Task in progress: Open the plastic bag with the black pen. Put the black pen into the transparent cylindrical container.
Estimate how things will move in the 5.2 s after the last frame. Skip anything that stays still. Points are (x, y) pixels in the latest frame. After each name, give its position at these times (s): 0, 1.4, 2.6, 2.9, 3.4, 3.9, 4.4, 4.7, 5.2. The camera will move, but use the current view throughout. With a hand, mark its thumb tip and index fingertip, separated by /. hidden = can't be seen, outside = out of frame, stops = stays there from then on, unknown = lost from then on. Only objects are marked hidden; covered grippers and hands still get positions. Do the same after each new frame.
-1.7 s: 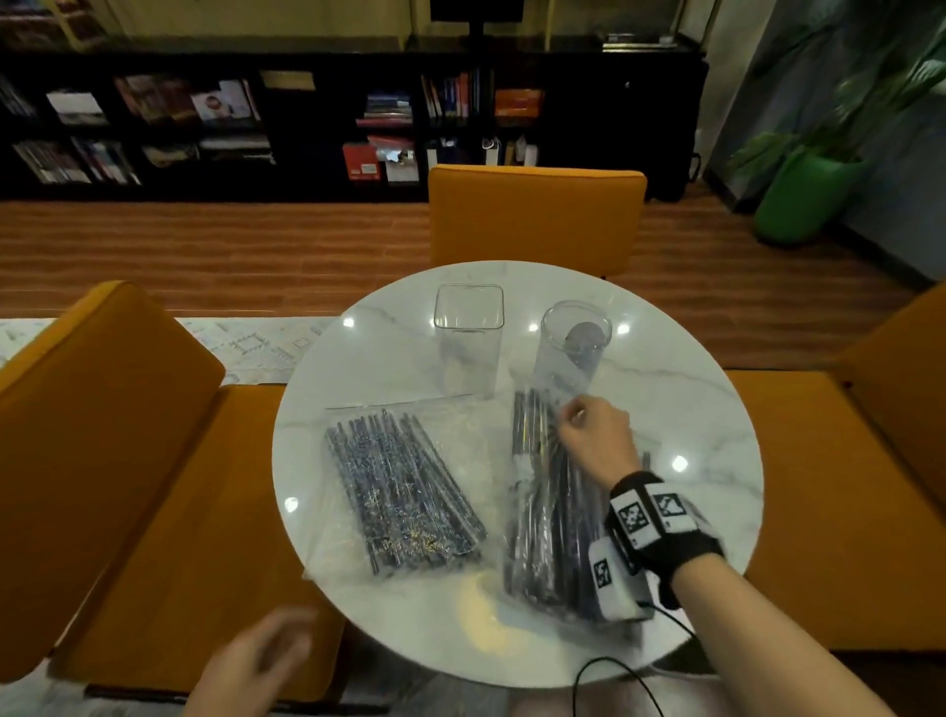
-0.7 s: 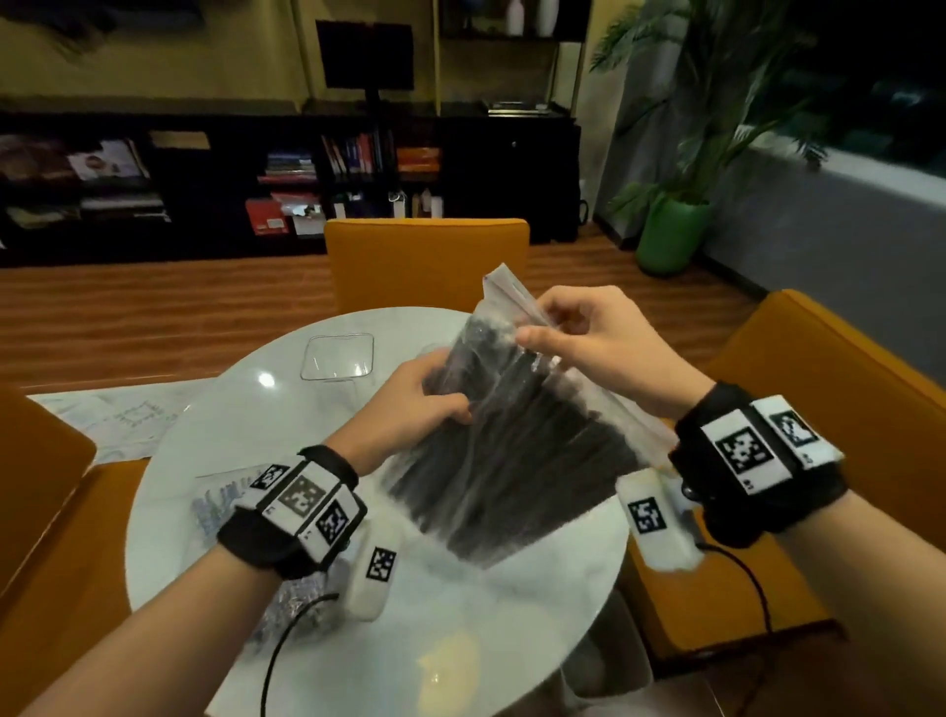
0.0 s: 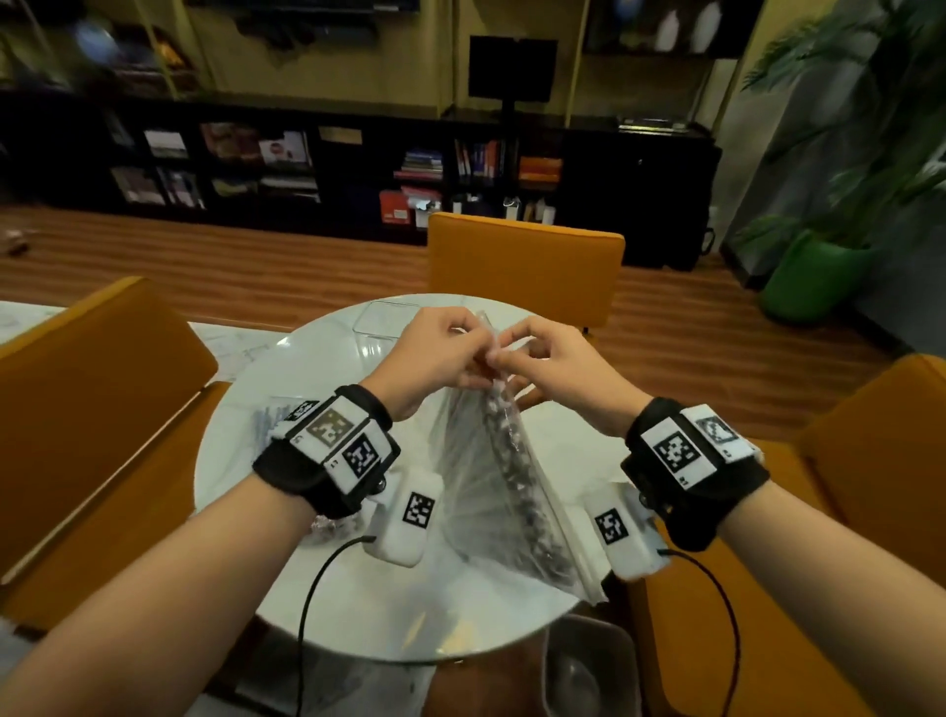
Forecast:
clear plastic bag for black pens: (506, 480) (443, 465) (449, 471) (449, 476) (446, 488) (464, 492) (449, 473) (440, 486) (445, 480)
left hand: (490, 347)/(497, 350) (427, 366)/(447, 368) (411, 464)/(399, 383) (405, 482)/(394, 377) (405, 531)/(402, 397) (429, 386)/(428, 391) (399, 388)/(408, 408) (380, 412)/(383, 427) (406, 449)/(402, 364)
right hand: (488, 356)/(495, 354) (479, 372)/(479, 372) (517, 453)/(516, 446) (522, 477)/(517, 451) (518, 491)/(517, 468) (511, 424)/(501, 435) (497, 432)/(498, 443) (496, 411)/(508, 420) (493, 433)/(477, 429)

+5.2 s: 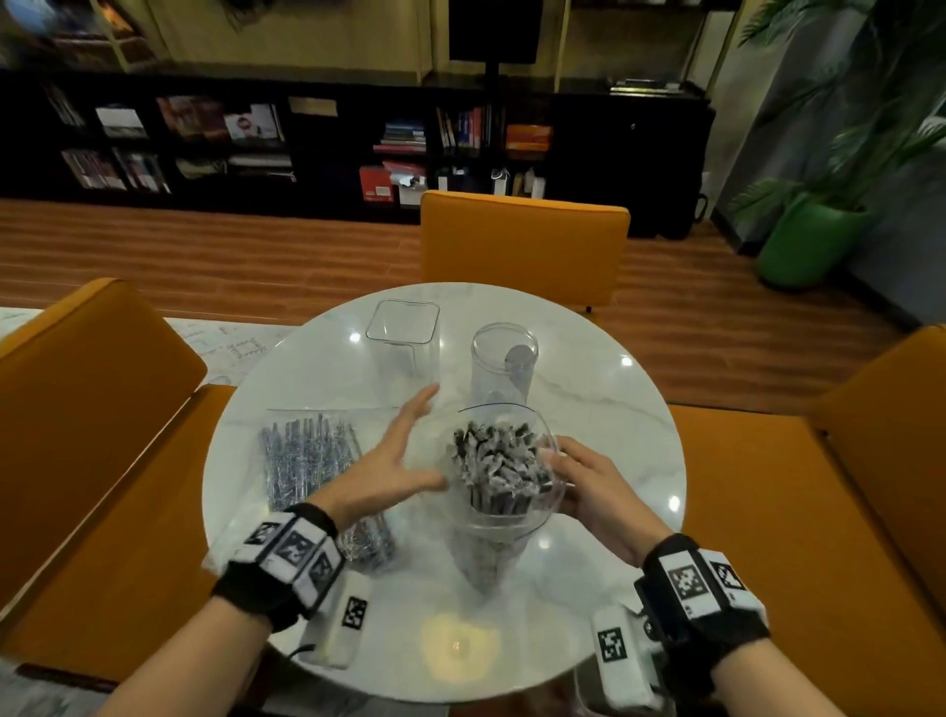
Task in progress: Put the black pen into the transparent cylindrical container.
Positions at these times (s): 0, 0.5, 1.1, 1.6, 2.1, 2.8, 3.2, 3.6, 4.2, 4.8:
clear plastic bag for black pens: (495, 510) (524, 525) (498, 494) (456, 478) (456, 469) (459, 460) (457, 459) (458, 456) (449, 461) (446, 461)
bunch of black pens: hidden hidden hidden (510, 420) (522, 392) (522, 352) (541, 326) (567, 151) (518, 268) (526, 246)
left hand: (451, 480)/(436, 382) (502, 517)/(474, 464) (499, 475)/(474, 411) (465, 473)/(445, 420) (455, 452)/(435, 400) (448, 438)/(435, 376) (446, 438)/(438, 385) (441, 440)/(425, 389) (434, 442)/(397, 383) (433, 442)/(402, 387)
right hand: (545, 455)/(525, 450) (572, 433)/(555, 425) (515, 487)/(515, 398) (489, 432)/(499, 383) (504, 371)/(515, 349) (511, 302)/(526, 293) (535, 257)/(542, 239) (585, 41)/(601, 18) (513, 208)/(522, 199) (519, 181)/(530, 170)

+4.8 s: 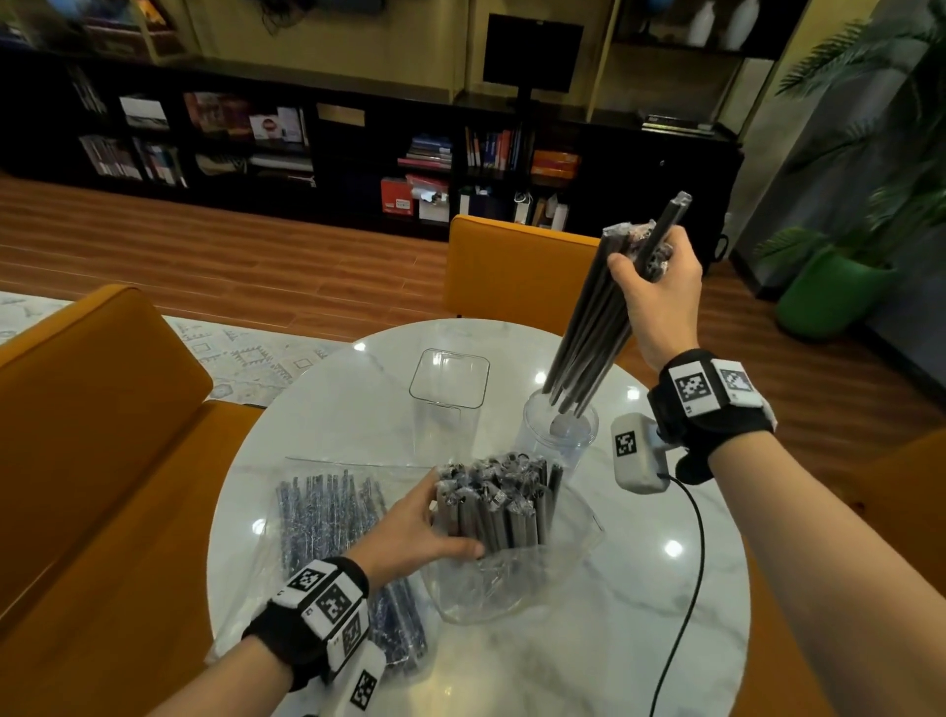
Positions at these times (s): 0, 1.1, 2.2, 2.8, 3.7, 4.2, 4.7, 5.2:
clear plastic bag for black pens: (506, 569) (498, 579) (502, 559) (490, 554) (491, 552) (492, 554) (484, 571) (508, 569)
bunch of black pens: (606, 318) (578, 409) (578, 409) hidden hidden hidden hidden hidden
bunch of black pens: hidden (530, 493) (687, 262) (582, 370) (563, 390) stops
bunch of black pens: hidden hidden hidden hidden hidden hidden (520, 489) (574, 472)
left hand: (497, 551)/(451, 463) (496, 555)/(490, 484) (489, 566)/(475, 503) (478, 563)/(461, 504) (477, 557)/(463, 501) (472, 556)/(459, 500) (477, 568)/(468, 512) (484, 567)/(469, 511)
right hand: (617, 252)/(631, 241) (501, 532)/(541, 441) (709, 181)/(720, 174) (571, 326)/(598, 300) (557, 361)/(567, 333) (614, 323)/(613, 297) (498, 498)/(515, 451) (563, 438)/(571, 418)

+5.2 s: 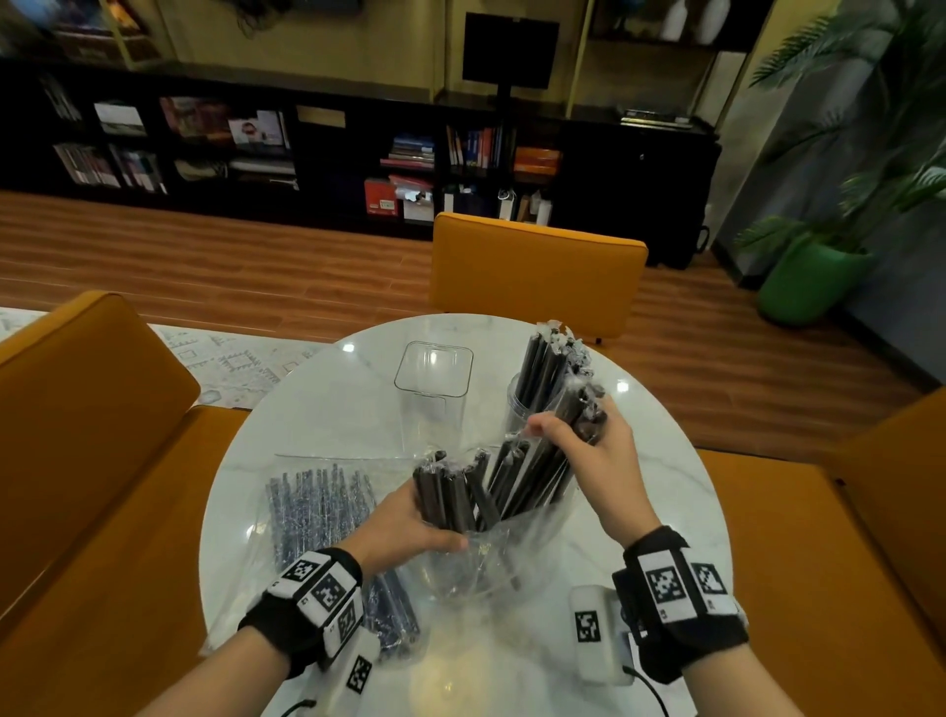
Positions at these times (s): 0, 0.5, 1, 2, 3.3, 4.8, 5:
clear plastic bag for black pens: (495, 550) (486, 544) (481, 544) (486, 543) (481, 547) (486, 523) (487, 521)
bunch of black pens: (554, 451) (620, 234) (553, 345) (540, 371) (542, 373) hidden hidden
bunch of black pens: hidden hidden (518, 475) (512, 471) (508, 469) (625, 291) (583, 308)
single black pen: hidden hidden hidden hidden hidden (533, 339) (525, 380)
left hand: (471, 548)/(457, 496) (470, 542)/(460, 492) (465, 542)/(453, 493) (461, 534)/(445, 488) (455, 538)/(446, 493) (453, 526)/(443, 485) (457, 524)/(447, 480)
right hand: (542, 418)/(550, 399) (620, 172)/(640, 149) (538, 310)/(556, 295) (527, 332)/(526, 291) (534, 407)/(560, 367) (641, 230)/(643, 224) (578, 249)/(573, 260)

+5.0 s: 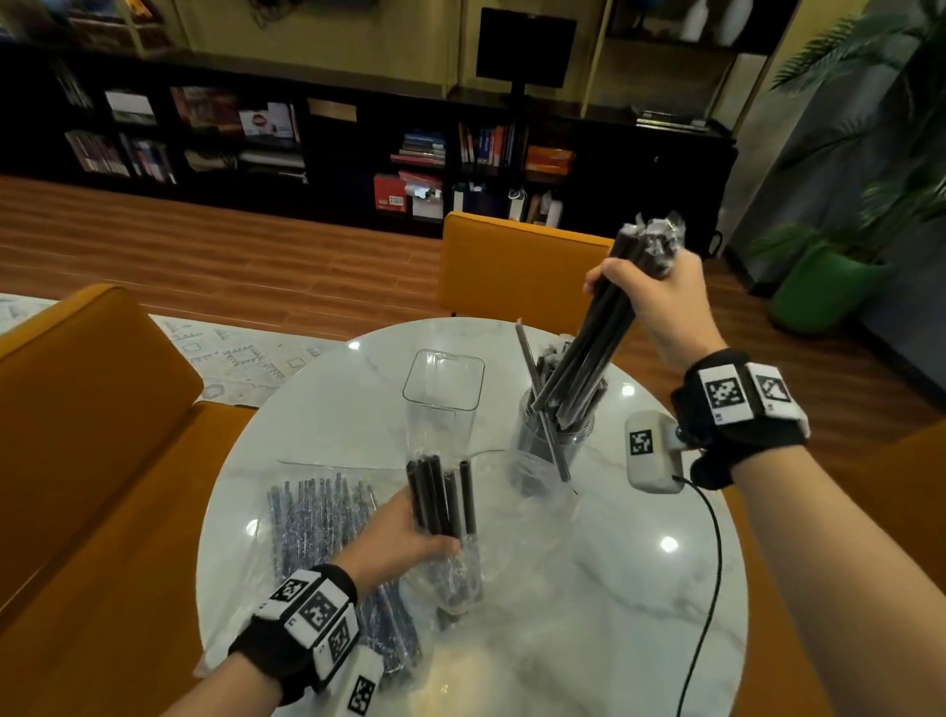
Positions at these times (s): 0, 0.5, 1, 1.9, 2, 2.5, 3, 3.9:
clear plastic bag for black pens: (495, 540) (499, 558) (502, 563) (502, 563) (502, 563) (502, 563) (502, 563) (454, 582)
bunch of black pens: (606, 325) (603, 352) (623, 355) (616, 331) (616, 328) (602, 342) (582, 371) (567, 395)
single black pen: (542, 399) (543, 426) (545, 428) (537, 354) (541, 376) (546, 369) hidden hidden
bunch of black pens: (443, 517) (443, 537) (466, 586) (466, 586) (466, 586) (466, 586) (466, 586) (452, 538)
left hand: (466, 547)/(456, 499) (476, 536)/(457, 491) (524, 379)/(509, 416) (545, 370)/(553, 360) (538, 391)/(551, 386) (533, 407)/(542, 405) (505, 399)/(512, 385) (427, 501)/(410, 526)
right hand: (605, 264)/(599, 275) (606, 291)/(601, 297) (640, 293)/(638, 294) (625, 268)/(624, 279) (620, 266)/(626, 273) (631, 287)/(640, 284) (574, 335)/(602, 319) (438, 469)/(462, 472)

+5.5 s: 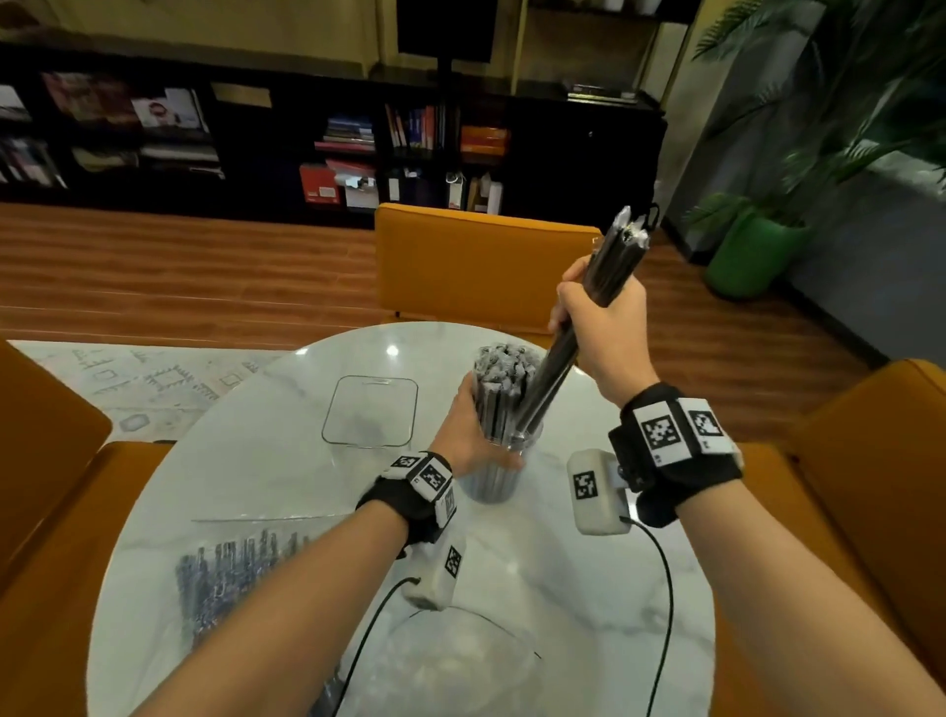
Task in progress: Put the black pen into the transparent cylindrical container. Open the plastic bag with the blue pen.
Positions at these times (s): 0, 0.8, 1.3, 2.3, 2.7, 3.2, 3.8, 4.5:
clear plastic bag for black pens: (451, 665) (451, 665) (451, 665) hidden hidden outside stops
plastic bag of blue pens: (236, 584) (236, 584) (236, 584) (236, 584) (236, 584) (198, 716) (52, 635) (8, 687)
bunch of black pens: (579, 325) (527, 377) (498, 409) hidden hidden hidden hidden hidden
left hand: (527, 465)/(483, 382) (382, 558)/(391, 521) unknown
right hand: (563, 297)/(564, 284) (513, 314)/(502, 282) unknown

